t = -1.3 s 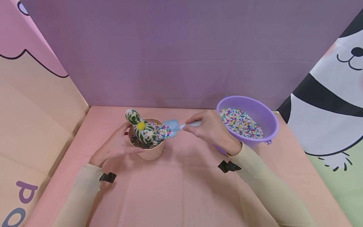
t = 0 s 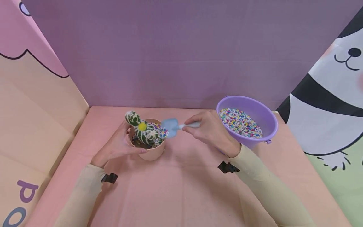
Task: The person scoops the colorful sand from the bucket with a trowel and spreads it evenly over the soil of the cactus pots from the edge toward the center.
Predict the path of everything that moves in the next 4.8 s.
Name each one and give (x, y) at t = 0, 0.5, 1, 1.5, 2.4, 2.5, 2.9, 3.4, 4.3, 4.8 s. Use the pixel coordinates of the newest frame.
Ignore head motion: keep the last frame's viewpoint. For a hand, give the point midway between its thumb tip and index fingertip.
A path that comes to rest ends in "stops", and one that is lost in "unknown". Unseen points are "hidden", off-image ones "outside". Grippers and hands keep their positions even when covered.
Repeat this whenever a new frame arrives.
light blue trowel: (175, 127) (175, 126) (175, 125) (176, 124) (177, 125) (178, 125) (178, 126) (178, 127) (186, 126) (194, 119)
left hand: (152, 135) (152, 134) (153, 135) (152, 135) (154, 135) (154, 135) (154, 135) (153, 135) (138, 122) (137, 116)
right hand: (191, 125) (191, 125) (192, 126) (192, 126) (196, 128) (195, 128) (196, 128) (196, 128) (202, 128) (211, 124)

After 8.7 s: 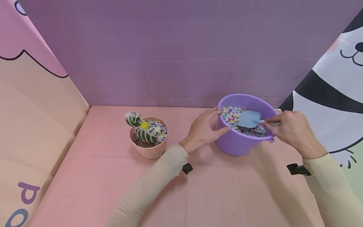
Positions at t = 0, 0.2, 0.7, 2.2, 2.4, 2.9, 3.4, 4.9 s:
light blue trowel: (255, 120) (251, 122) (244, 120) (253, 118) (252, 118) (247, 117) (244, 117) (229, 121)
left hand: (231, 120) (231, 120) (231, 120) (230, 119) (229, 117) (227, 117) (228, 116) (203, 112)
right hand: (266, 124) (262, 124) (256, 123) (272, 122) (271, 122) (266, 121) (263, 121) (247, 124)

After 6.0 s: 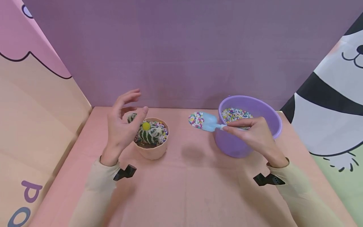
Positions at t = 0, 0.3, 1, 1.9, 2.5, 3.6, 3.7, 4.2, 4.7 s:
light blue trowel: (211, 124) (206, 125) (198, 129) (185, 135) (182, 133) (180, 132) stops
left hand: (151, 102) (142, 101) (130, 117) (147, 134) (147, 135) (147, 136) (147, 137) stops
right hand: (230, 127) (224, 128) (217, 132) (201, 135) (197, 132) (194, 131) stops

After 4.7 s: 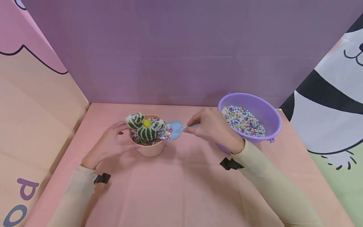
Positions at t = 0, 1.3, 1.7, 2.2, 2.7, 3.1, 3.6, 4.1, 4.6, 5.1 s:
light blue trowel: (178, 130) (177, 130) (177, 129) (178, 129) (177, 131) (179, 130) (180, 131) (182, 128) (192, 117) (200, 113)
left hand: (147, 136) (145, 137) (145, 140) (146, 139) (147, 137) (149, 133) (148, 134) (143, 126) (135, 113) (151, 113)
right hand: (192, 127) (191, 127) (192, 127) (193, 128) (192, 128) (193, 128) (194, 130) (198, 127) (209, 120) (220, 116)

